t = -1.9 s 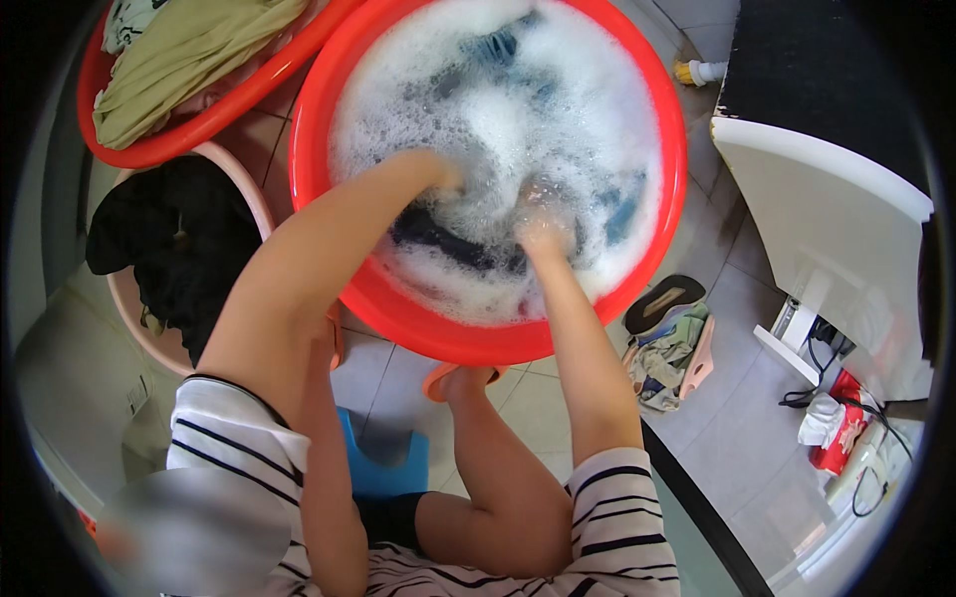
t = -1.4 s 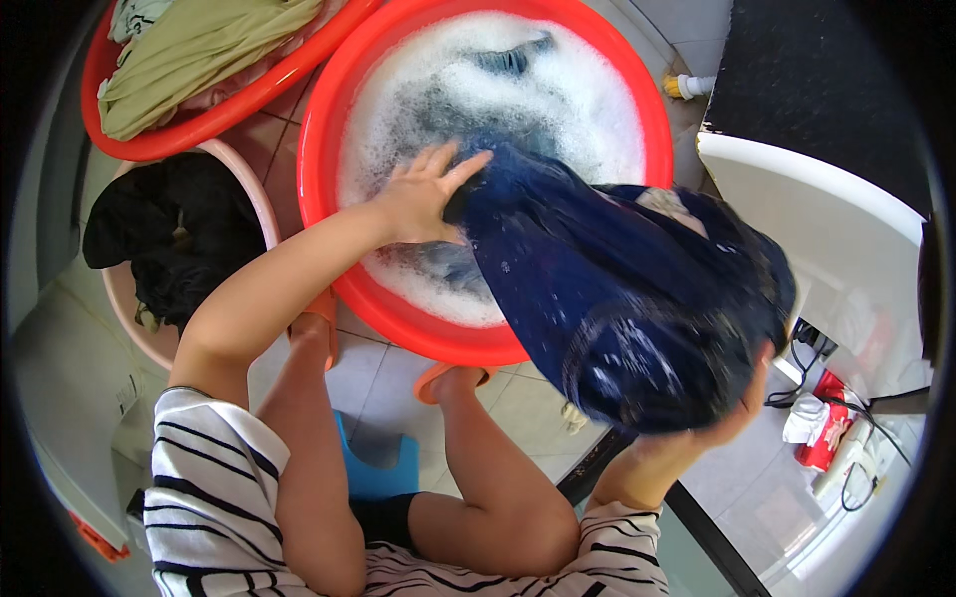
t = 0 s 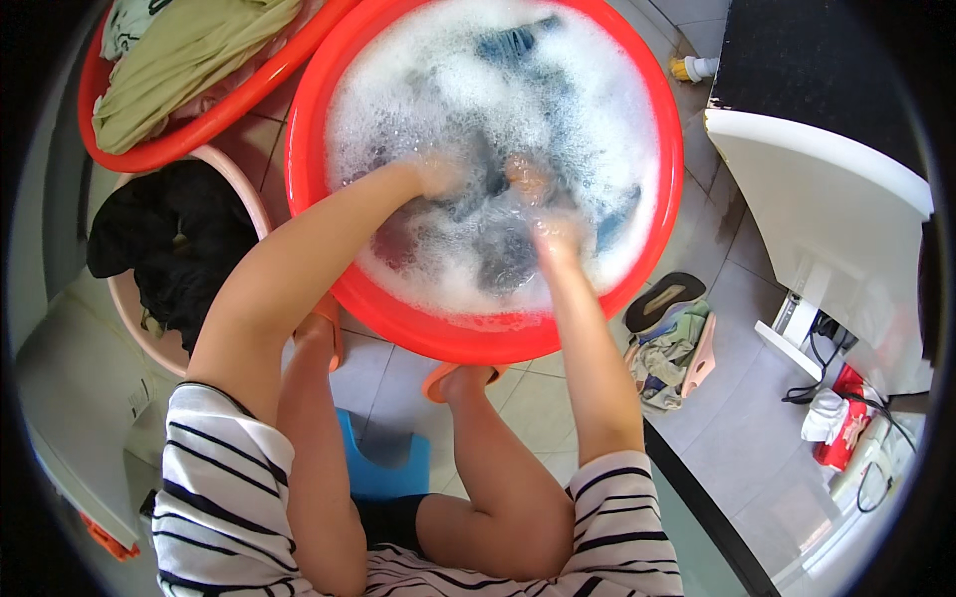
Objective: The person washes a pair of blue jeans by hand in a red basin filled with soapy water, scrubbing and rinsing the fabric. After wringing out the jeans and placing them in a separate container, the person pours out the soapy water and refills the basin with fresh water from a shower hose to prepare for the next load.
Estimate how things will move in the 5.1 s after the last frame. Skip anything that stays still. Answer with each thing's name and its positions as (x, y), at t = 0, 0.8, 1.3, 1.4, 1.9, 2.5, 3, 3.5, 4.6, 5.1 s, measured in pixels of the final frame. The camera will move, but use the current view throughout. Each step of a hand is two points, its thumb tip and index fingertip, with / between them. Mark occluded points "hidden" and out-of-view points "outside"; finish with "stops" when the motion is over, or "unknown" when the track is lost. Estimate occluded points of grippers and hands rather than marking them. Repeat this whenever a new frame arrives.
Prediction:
dark blue jeans with orange patch: (490, 201) (555, 237) (491, 189) (492, 188) (561, 228) (607, 263) (525, 239) (569, 261) (562, 238) (584, 254)
left hand: (460, 171)/(468, 162) (455, 197)/(484, 132) (460, 195)/(455, 174) (480, 168)/(464, 154) (468, 246)/(482, 154) (500, 145)/(496, 129) (560, 373)/(568, 346) (493, 230)/(500, 202) (532, 314)/(516, 145) (479, 150)/(502, 160)
right hand: (523, 206)/(535, 200) (632, 287)/(650, 247) (519, 189)/(541, 189) (513, 204)/(532, 201) (609, 228)/(613, 196) (711, 418)/(733, 316) (588, 218)/(509, 215) (661, 242)/(635, 196) (547, 236)/(561, 195) (654, 293)/(636, 234)

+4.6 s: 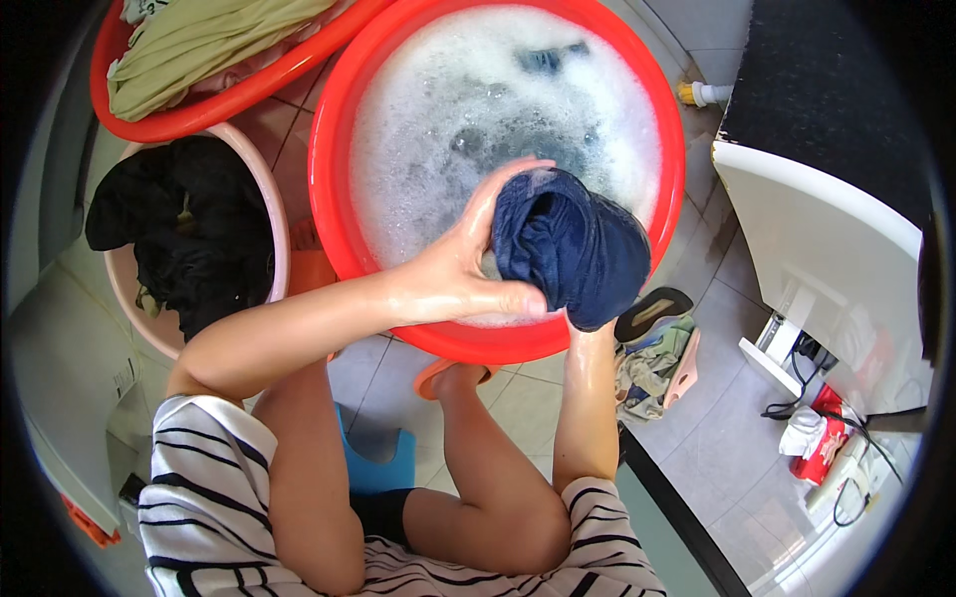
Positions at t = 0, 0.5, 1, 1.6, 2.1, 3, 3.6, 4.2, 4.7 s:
dark blue jeans with orange patch: (571, 246) (588, 262) (591, 327) (575, 263) (576, 284) (465, 380) (490, 316) (505, 349) (500, 284)
left hand: (546, 313)/(537, 157) (498, 157)/(518, 168) (572, 287)/(562, 289) (490, 194)/(550, 183) (499, 188)/(517, 201) (525, 261)/(520, 265) (464, 227)/(467, 227) (467, 267)/(473, 271) (432, 231)/(433, 225)
right hand: (553, 243)/(569, 205) (650, 301)/(636, 247) (663, 369)/(659, 286) (619, 266)/(615, 231) (647, 337)/(653, 283) (479, 429)/(490, 416) (528, 377)/(560, 251) (590, 336)/(571, 306) (609, 264)/(576, 242)

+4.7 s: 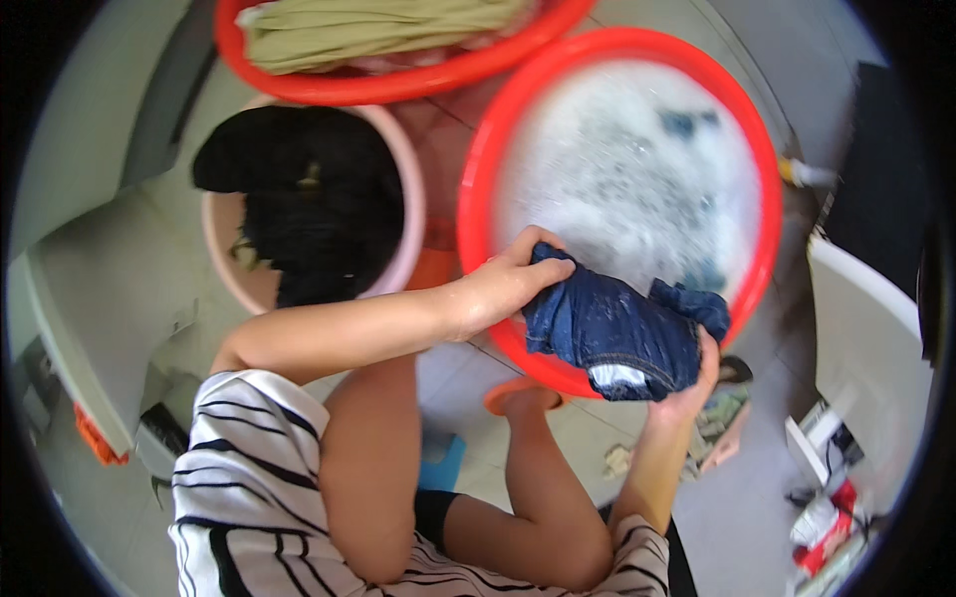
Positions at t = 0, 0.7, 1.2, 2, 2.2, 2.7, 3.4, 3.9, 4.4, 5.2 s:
dark blue jeans with orange patch: (620, 328) (284, 243) (341, 220) (519, 262) stops
light blue jeans: (698, 269) (698, 269) (685, 277) (689, 283) (679, 278) (685, 286) (641, 294) (635, 252) (779, 355) (614, 252)
left hand: (570, 266)/(564, 259) (252, 270)/(251, 229) (332, 213)/(340, 200) (642, 242)/(663, 205) (599, 259)/(602, 231) (574, 338)/(562, 317) (616, 258)/(634, 210) (622, 176)/(622, 183) (603, 233)/(617, 222) (638, 207)/(625, 181)
right hand: (704, 328)/(680, 302) (404, 227)/(422, 187) (609, 232)/(629, 207) (580, 354)/(579, 344) (657, 304)/(688, 292) (671, 285)/(677, 266) (617, 309)/(655, 288) (618, 248)/(622, 239) (711, 321)/(724, 303) (630, 242)/(636, 234)

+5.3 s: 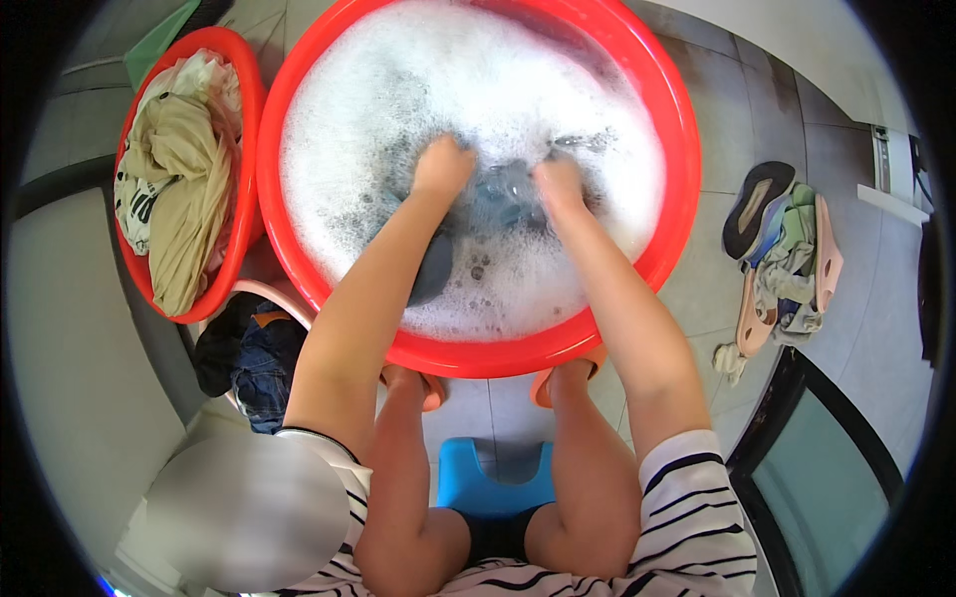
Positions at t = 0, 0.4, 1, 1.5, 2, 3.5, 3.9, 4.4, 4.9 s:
light blue jeans: (485, 206) (477, 168) (501, 192) (489, 169) (510, 205) (471, 210) (457, 219) (508, 223) (490, 239)
left hand: (479, 143)/(462, 140) (544, 186)/(525, 189) (511, 157)/(493, 151) (545, 211)/(537, 189) (517, 175)/(512, 154) (591, 194)/(568, 189) (574, 166)/(557, 177) (509, 165)/(496, 154) (550, 164)/(536, 158)
right hand: (540, 154)/(538, 151) (531, 140)/(505, 145) (524, 180)/(543, 179) (557, 135)/(535, 132) (544, 169)/(557, 159) (568, 127)/(538, 130) (571, 148)/(548, 151) (540, 165)/(553, 158) (549, 153)/(527, 164)

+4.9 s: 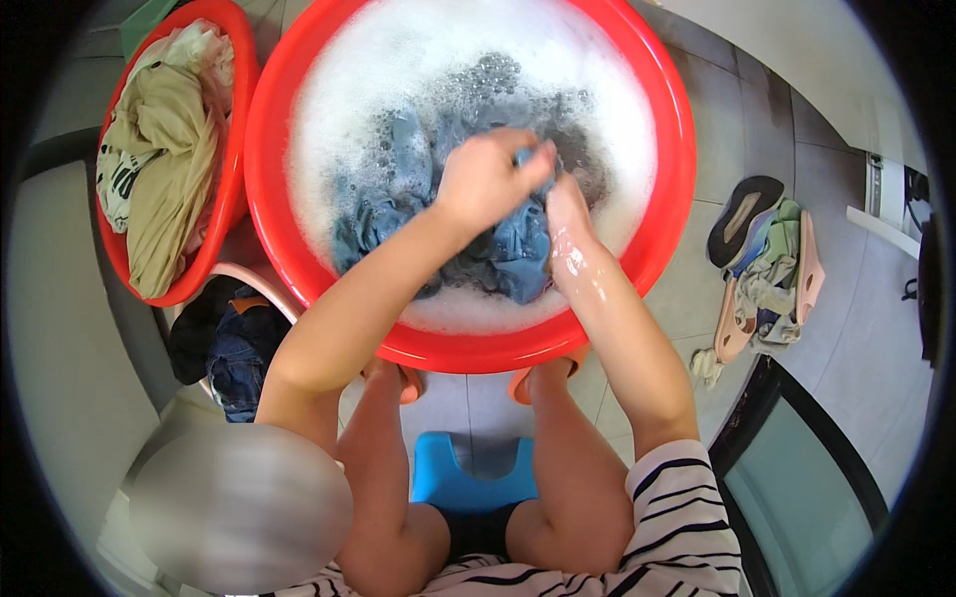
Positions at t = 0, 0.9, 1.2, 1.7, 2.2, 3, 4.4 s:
light blue jeans: (478, 231) (460, 204) (482, 188) (469, 206) (498, 237) (484, 223) (487, 180)
left hand: (547, 160)/(532, 152) (460, 294)/(488, 252) (460, 265)/(474, 240) (437, 129)/(424, 102) (498, 171)/(487, 141) (446, 152)/(437, 141) (446, 173)/(424, 162)
right hand: (545, 148)/(520, 157) (490, 154)/(473, 153) (560, 218)/(525, 165) (496, 168)/(521, 142) (496, 122)/(475, 130) (493, 139)/(508, 134) (473, 196)/(496, 152)

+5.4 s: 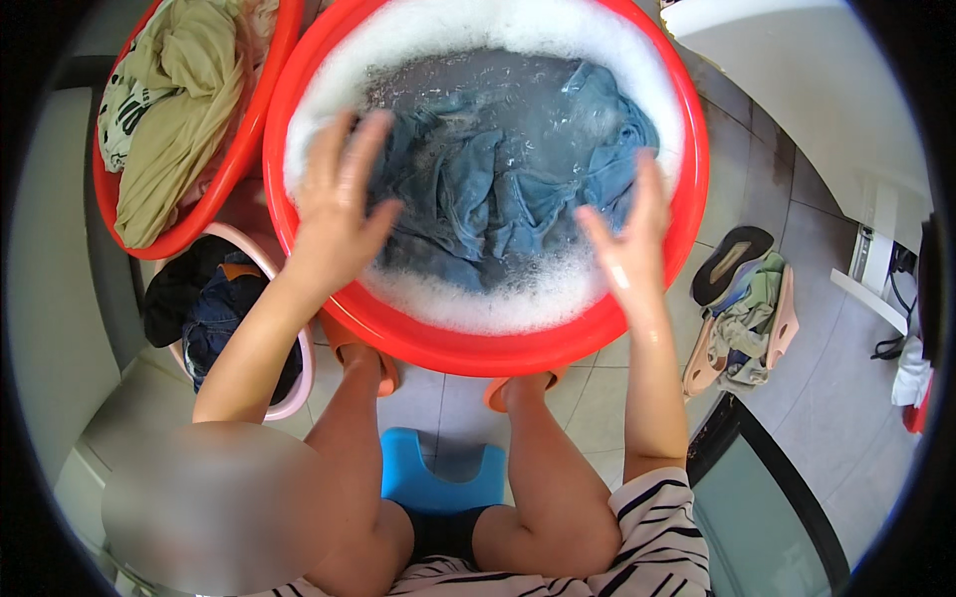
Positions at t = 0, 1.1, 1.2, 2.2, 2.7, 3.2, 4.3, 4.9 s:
light blue jeans: (500, 187) (553, 227) (535, 223) (509, 191) (506, 178) (495, 158) (519, 181) (589, 257)
left hand: (399, 208)/(393, 134) (406, 197)/(421, 151) (379, 190)/(412, 146) (514, 168)/(515, 139) (468, 144)/(458, 121) (468, 155)/(449, 126) (551, 311)/(559, 248) (500, 231)/(503, 186)
right hand: (579, 216)/(631, 158) (746, 301)/(711, 258) (718, 303)/(691, 270) (535, 125)/(512, 133) (529, 207)/(553, 198) (494, 183)/(522, 156) (593, 215)/(548, 218) (675, 327)/(636, 253)

